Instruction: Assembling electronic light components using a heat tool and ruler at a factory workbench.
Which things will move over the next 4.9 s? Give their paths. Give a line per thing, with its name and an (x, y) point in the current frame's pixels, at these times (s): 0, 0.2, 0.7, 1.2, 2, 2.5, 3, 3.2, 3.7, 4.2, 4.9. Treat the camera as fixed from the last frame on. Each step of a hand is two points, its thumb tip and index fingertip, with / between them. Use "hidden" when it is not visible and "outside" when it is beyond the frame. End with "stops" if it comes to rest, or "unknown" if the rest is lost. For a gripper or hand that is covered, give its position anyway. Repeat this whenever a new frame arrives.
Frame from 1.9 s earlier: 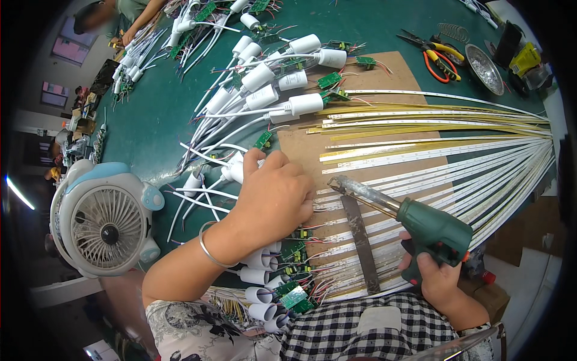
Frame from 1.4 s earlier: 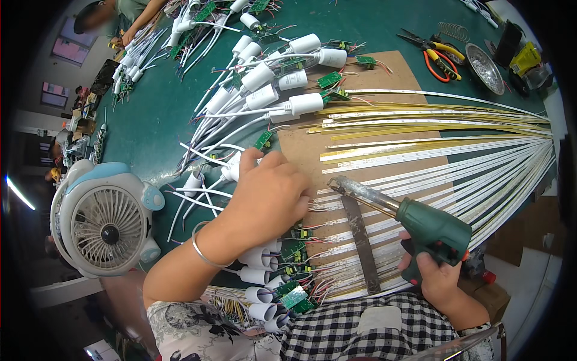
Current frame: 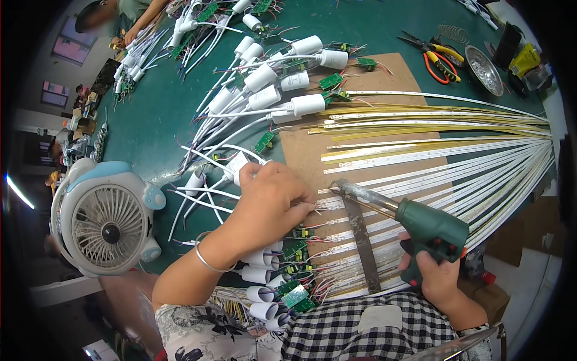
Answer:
green soldering gun: (424, 224) (420, 231) (430, 225) (433, 156) (440, 215) (411, 235) (414, 235) (409, 234) (409, 234) (449, 203) (440, 148)
right hand: (418, 254)/(416, 221) (410, 261)/(409, 230) (421, 255)/(421, 225) (439, 176)/(418, 155) (434, 247)/(423, 213) (404, 266)/(401, 237) (406, 264)/(401, 237) (403, 265)/(399, 238) (404, 265)/(400, 237) (450, 232)/(435, 207) (449, 164)/(423, 150)

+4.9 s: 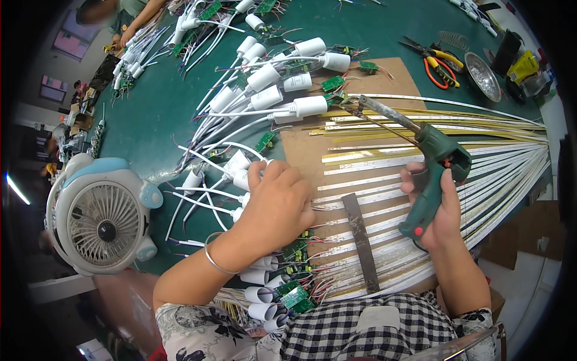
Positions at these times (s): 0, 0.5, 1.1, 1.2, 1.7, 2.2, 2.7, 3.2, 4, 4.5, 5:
green soldering gun: (438, 152) (439, 151) (439, 151) (440, 150) (439, 152) (438, 151) (439, 151) (439, 151) (442, 153) (420, 235) (412, 236)
left hand: (302, 204)/(301, 201) (302, 204)/(301, 200) (297, 205)/(304, 198) (294, 207)/(303, 202) (294, 216)/(305, 210) (303, 204)/(305, 202) (299, 212)/(301, 209) (306, 203)/(305, 202) stops
right hand: (447, 167)/(422, 153) (452, 170)/(421, 158) (446, 171)/(424, 154) (447, 171)/(424, 154) (446, 171)/(424, 154) (445, 169)/(422, 154) (446, 170)/(425, 153) (449, 173)/(422, 157) (448, 175)/(428, 156) (409, 264)/(406, 244) (403, 263)/(400, 249)

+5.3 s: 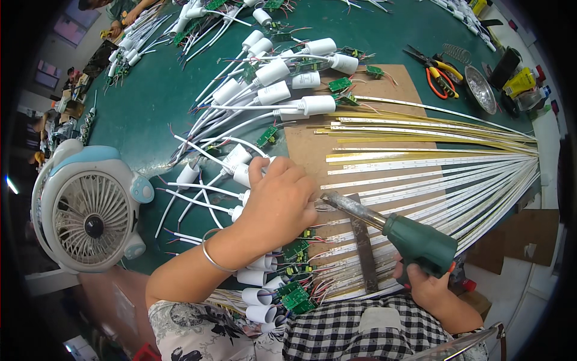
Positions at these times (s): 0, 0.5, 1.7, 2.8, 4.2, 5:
green soldering gun: (413, 237) (415, 236) (461, 217) (445, 207) (422, 234) (409, 237)
white lamp socket with cable and green circuit board: (270, 161) (271, 161) (279, 175) (279, 175) hidden hidden
white lamp socket with cable and green circuit board: (237, 157) (237, 157) (231, 159) (251, 180) (254, 151) (255, 151)
left hand: (304, 202)/(306, 198) (304, 202)/(306, 199) (276, 137)/(267, 124) (291, 152)/(282, 145) (305, 189)/(310, 183) (299, 194)/(309, 189)
right hand: (400, 266)/(401, 243) (406, 264)/(404, 238) (460, 245)/(451, 218) (447, 232)/(434, 211) (412, 262)/(410, 237) (398, 268)/(398, 244)

